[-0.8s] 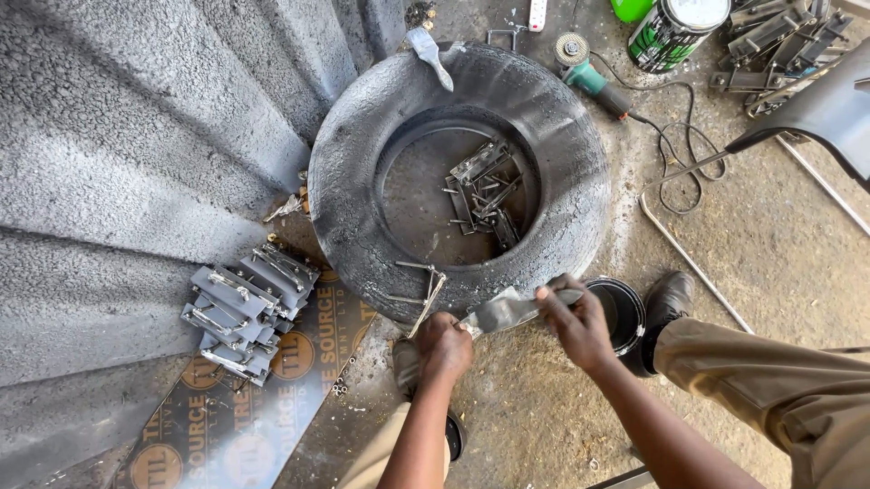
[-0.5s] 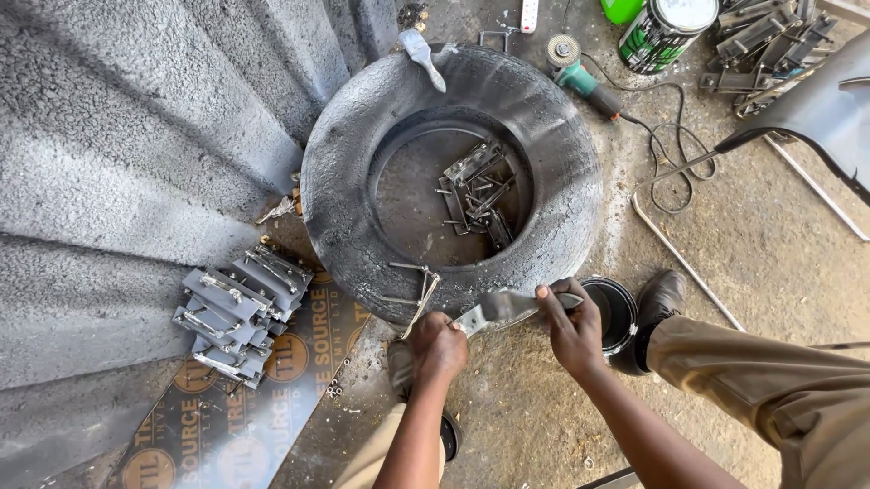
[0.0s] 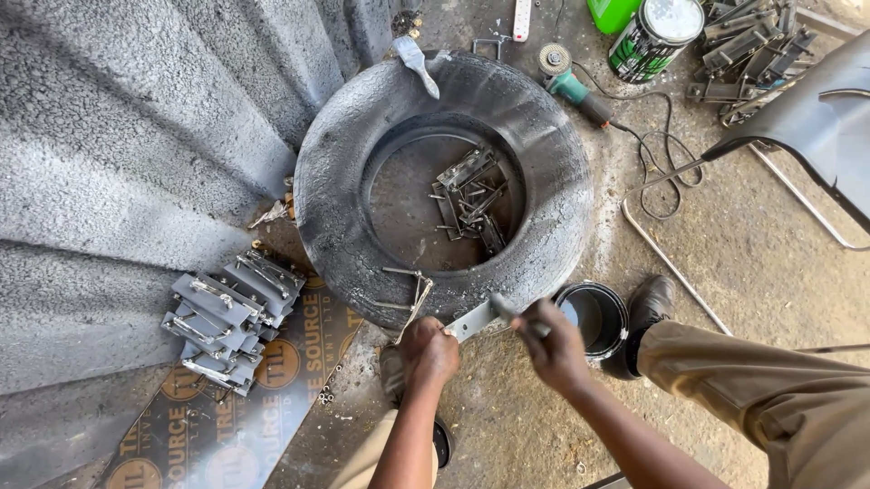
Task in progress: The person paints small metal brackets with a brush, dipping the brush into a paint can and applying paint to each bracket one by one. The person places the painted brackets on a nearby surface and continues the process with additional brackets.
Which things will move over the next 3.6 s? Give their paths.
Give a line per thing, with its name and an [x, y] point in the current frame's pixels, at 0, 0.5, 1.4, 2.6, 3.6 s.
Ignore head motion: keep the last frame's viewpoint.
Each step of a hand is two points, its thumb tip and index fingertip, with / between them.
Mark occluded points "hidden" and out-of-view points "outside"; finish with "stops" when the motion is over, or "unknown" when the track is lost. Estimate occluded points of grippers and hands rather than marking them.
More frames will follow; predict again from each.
paint brush with dark handle: [518, 316] [542, 316] [525, 326] [502, 327] [619, 316]
right hand: [514, 328]/[520, 333] [560, 311]/[558, 322] [525, 328]/[531, 341] [528, 317]/[527, 324] [637, 324]/[640, 338]

